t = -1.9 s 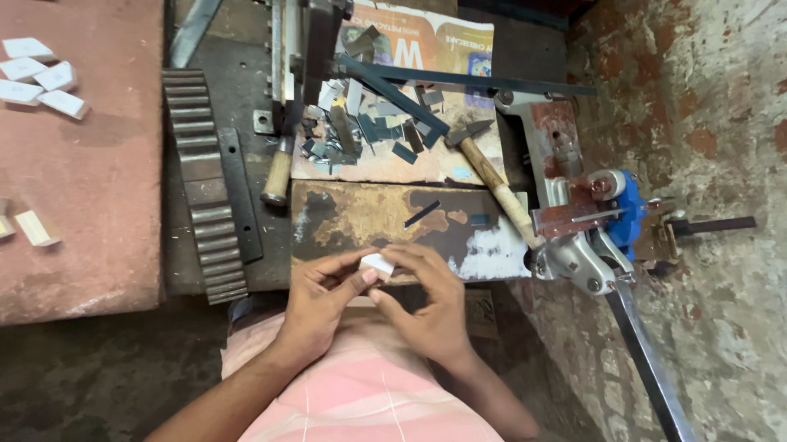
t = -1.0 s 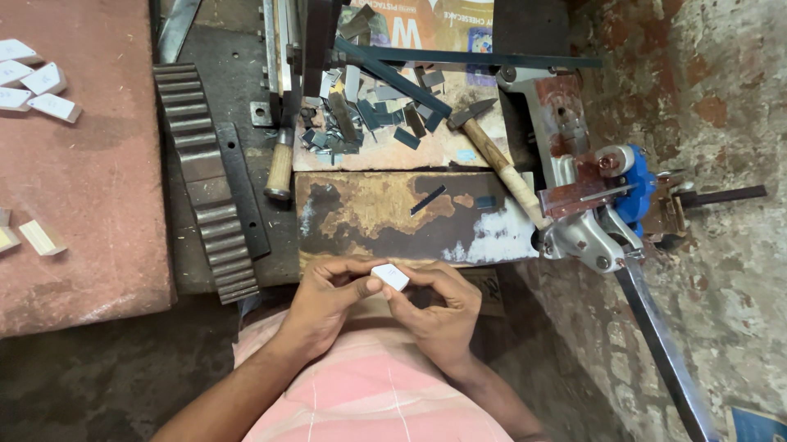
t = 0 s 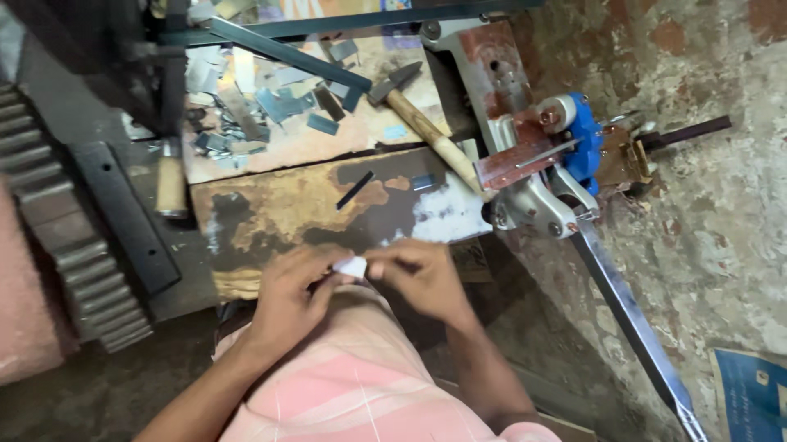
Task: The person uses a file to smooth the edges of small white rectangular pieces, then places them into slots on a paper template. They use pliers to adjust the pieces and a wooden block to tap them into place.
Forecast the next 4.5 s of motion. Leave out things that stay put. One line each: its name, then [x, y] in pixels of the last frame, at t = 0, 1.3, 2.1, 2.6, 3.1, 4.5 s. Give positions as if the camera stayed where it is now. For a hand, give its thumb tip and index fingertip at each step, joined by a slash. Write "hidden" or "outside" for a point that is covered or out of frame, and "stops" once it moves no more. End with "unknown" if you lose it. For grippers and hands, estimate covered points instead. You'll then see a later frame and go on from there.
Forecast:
white-topped wooden block: [350, 266] [369, 227] [365, 229] [370, 228] [370, 227] [367, 245]
small bent dark metal piece: [423, 182] [376, 225] [371, 228] [395, 218] [374, 223] [126, 375]
metal file with wooden handle: [172, 104] [172, 104] [172, 104] [172, 104] [172, 104] [192, 115]
left hand: [338, 277]/[346, 254] [371, 233]/[364, 218] [367, 236]/[364, 223] [377, 232]/[368, 216] [373, 232]/[367, 217] [68, 423]/[66, 394]
right hand: [376, 268]/[373, 255] [378, 242]/[377, 217] [394, 238]/[383, 221] [401, 218]/[402, 207] [385, 243]/[379, 217] [124, 209]/[161, 157]

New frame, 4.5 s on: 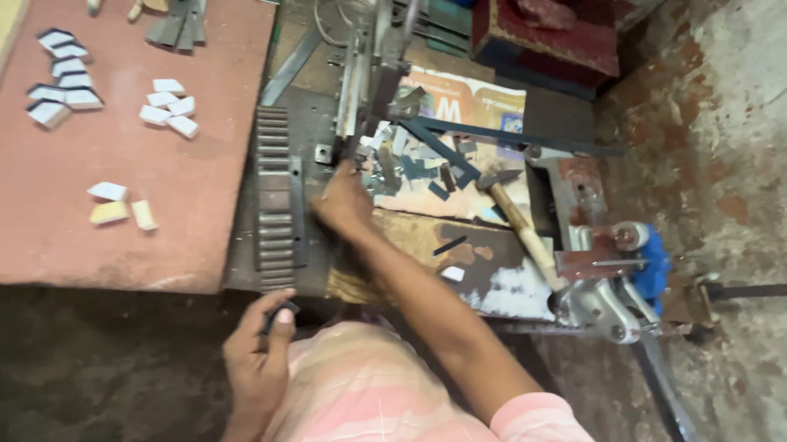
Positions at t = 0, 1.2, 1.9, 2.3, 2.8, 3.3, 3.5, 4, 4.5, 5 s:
small bent dark metal piece: [280, 312] hidden [438, 314] [420, 302] [422, 300] [420, 304] [420, 301] [416, 299] [407, 294] [405, 294]
metal file with wooden handle: [358, 147] [525, 290] [476, 312] [470, 307] [456, 309] [454, 305] [450, 307] [420, 276] [402, 262] [412, 273]
narrow black metal strip: [450, 246] [477, 233] [498, 216] stops
left hand: [285, 313]/[286, 294] [493, 264]/[496, 253] [450, 306]/[450, 307] [430, 294]/[437, 307] [431, 294]/[431, 318] [427, 295]/[432, 314] [428, 292]/[432, 311] [422, 291]/[429, 309] [415, 286]/[424, 305] [413, 285]/[420, 306]
right hand: [311, 194]/[346, 167] [524, 363]/[530, 360] [501, 342]/[487, 356] [499, 345]/[480, 358] [494, 339]/[482, 363] [491, 336]/[480, 362] [490, 336]/[481, 364] [461, 318]/[459, 338] [452, 306]/[450, 329] [455, 311]/[453, 337]

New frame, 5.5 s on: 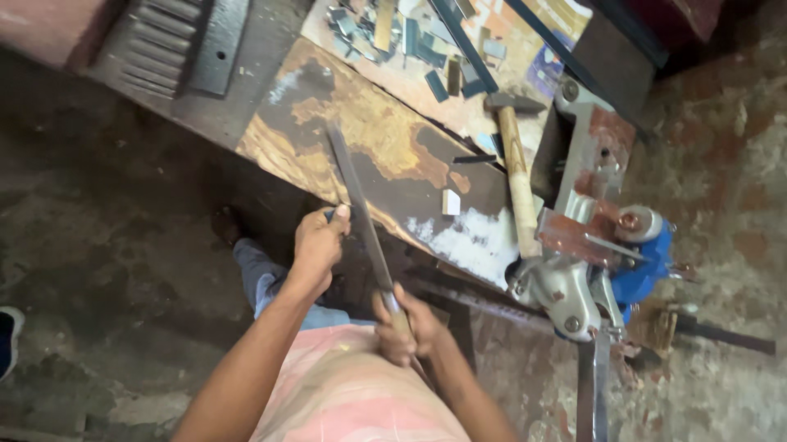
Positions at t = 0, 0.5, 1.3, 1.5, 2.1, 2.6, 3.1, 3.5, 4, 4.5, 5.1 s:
white-topped wooden block: [450, 203] [450, 203] [439, 234] [446, 227] [452, 212] outside outside outside stops
small bent dark metal piece: [332, 215] hidden hidden hidden hidden outside outside outside stops
metal file with wooden handle: [373, 246] [396, 154] [348, 27] stops
left hand: [345, 205]/[345, 231] [325, 227]/[329, 233] [406, 200]/[416, 191] [447, 197]/[461, 188] [442, 225]/[441, 199] outside outside outside outside outside outside
right hand: [396, 278]/[384, 314] [370, 221]/[378, 224] [431, 239]/[455, 223] [425, 247]/[468, 214] [447, 242]/[465, 217] [433, 214]/[445, 205] [435, 209]/[445, 205] [444, 203]/[453, 199] [444, 195]/[451, 195] [443, 196]/[451, 194] [441, 189]/[449, 186]

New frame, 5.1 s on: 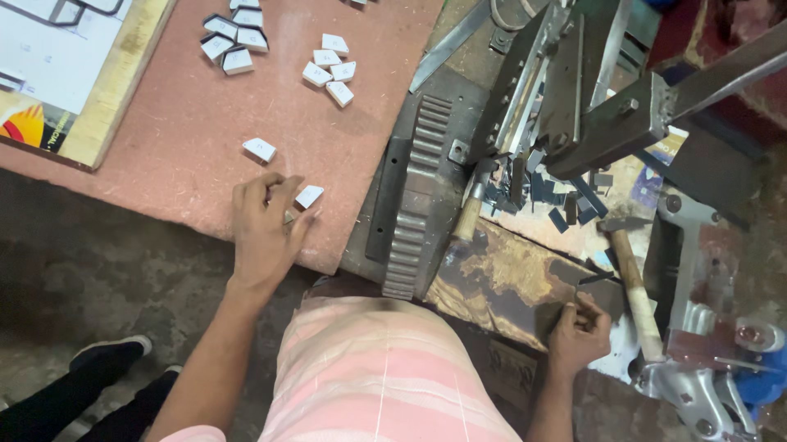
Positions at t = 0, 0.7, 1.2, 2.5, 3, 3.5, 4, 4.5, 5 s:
white-topped wooden block: [237, 61] [237, 61] [237, 61] [237, 61] [237, 61] [218, 41] [144, 116] outside outside
small bent dark metal piece: [230, 52] [230, 52] [230, 52] [230, 52] hidden hidden hidden [59, 82] outside
white-topped wooden block: [327, 214] [402, 263] [559, 346] [306, 188] stops
left hand: [306, 216]/[296, 183] [404, 260]/[398, 240] [549, 349]/[551, 316] [298, 203]/[299, 173] [291, 107]/[267, 73] [285, 92]/[273, 71] [210, 163]/[206, 139] [122, 130]/[95, 78] outside
right hand: [575, 305]/[582, 302] [571, 318]/[583, 313] [565, 360]/[589, 352] [506, 326]/[507, 320] [457, 294]/[459, 286] [391, 239]/[398, 231] [271, 196]/[274, 184] [149, 155]/[160, 114] outside/[17, 98]

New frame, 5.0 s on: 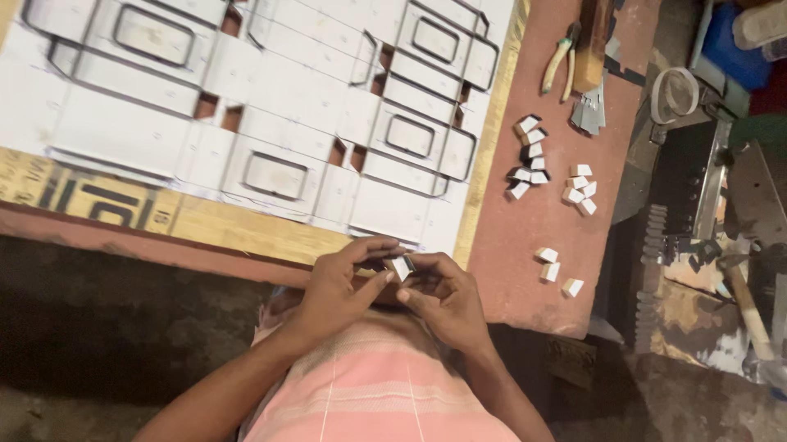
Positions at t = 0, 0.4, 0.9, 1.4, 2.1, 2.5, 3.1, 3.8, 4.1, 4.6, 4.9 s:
white-topped wooden block: [398, 268] [364, 259] hidden hidden hidden [227, 143] [172, 118] [106, 88] [132, 72] outside outside
small bent dark metal piece: [408, 262] [370, 248] [400, 238] [349, 215] [352, 221] [325, 157] outside outside stops
left hand: [391, 274]/[396, 241] [364, 273]/[368, 228] [315, 209]/[309, 181] [318, 196]/[314, 166] [287, 168]/[267, 145] [245, 160]/[224, 120] [121, 122]/[96, 83] [120, 119]/[49, 48] [133, 117]/[68, 32] [4, 85]/outside [6, 81]/outside
right hand: [401, 288]/[406, 263] [377, 264]/[379, 247] [400, 233]/[398, 229] [352, 208]/[351, 205] [352, 216]/[349, 210] [321, 148]/[323, 141] outside [193, 14]/outside [162, 90]/[137, 50] outside outside

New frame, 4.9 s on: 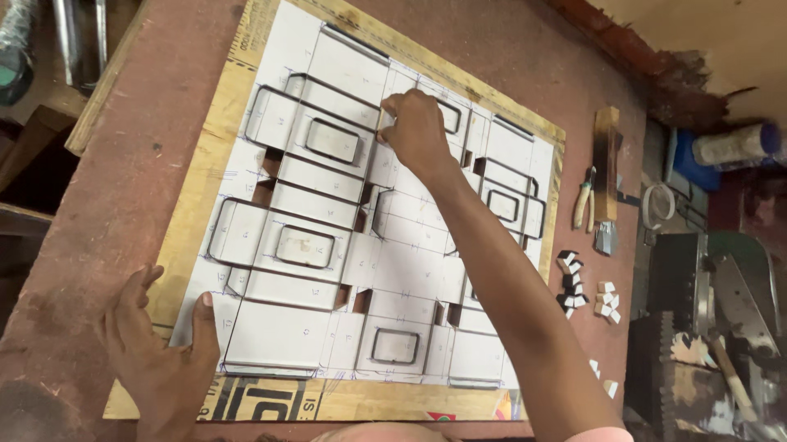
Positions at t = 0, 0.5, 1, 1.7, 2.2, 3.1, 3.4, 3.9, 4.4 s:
white-topped wooden block: [385, 122] [390, 128] [395, 134] stops
pliers with cream handles: [585, 198] [585, 198] [592, 196] [608, 167] [505, 198] [392, 266] [407, 240] [433, 99] [424, 122]
left hand: [204, 300]/[149, 274] [203, 303]/[154, 279] [194, 294]/[156, 275] [196, 304]/[159, 286] [347, 333]/[345, 312] [410, 311]/[397, 262] [363, 313]/[338, 257] [256, 316]/[211, 284] [254, 308]/[214, 283]
right hand: [380, 136]/[385, 101] [381, 134]/[378, 134] [575, 195]/[597, 190] [630, 185]/[625, 181] [537, 200]/[533, 177] [397, 286]/[403, 276] [410, 203]/[396, 191] [419, 68]/[439, 68] [400, 99]/[431, 103]

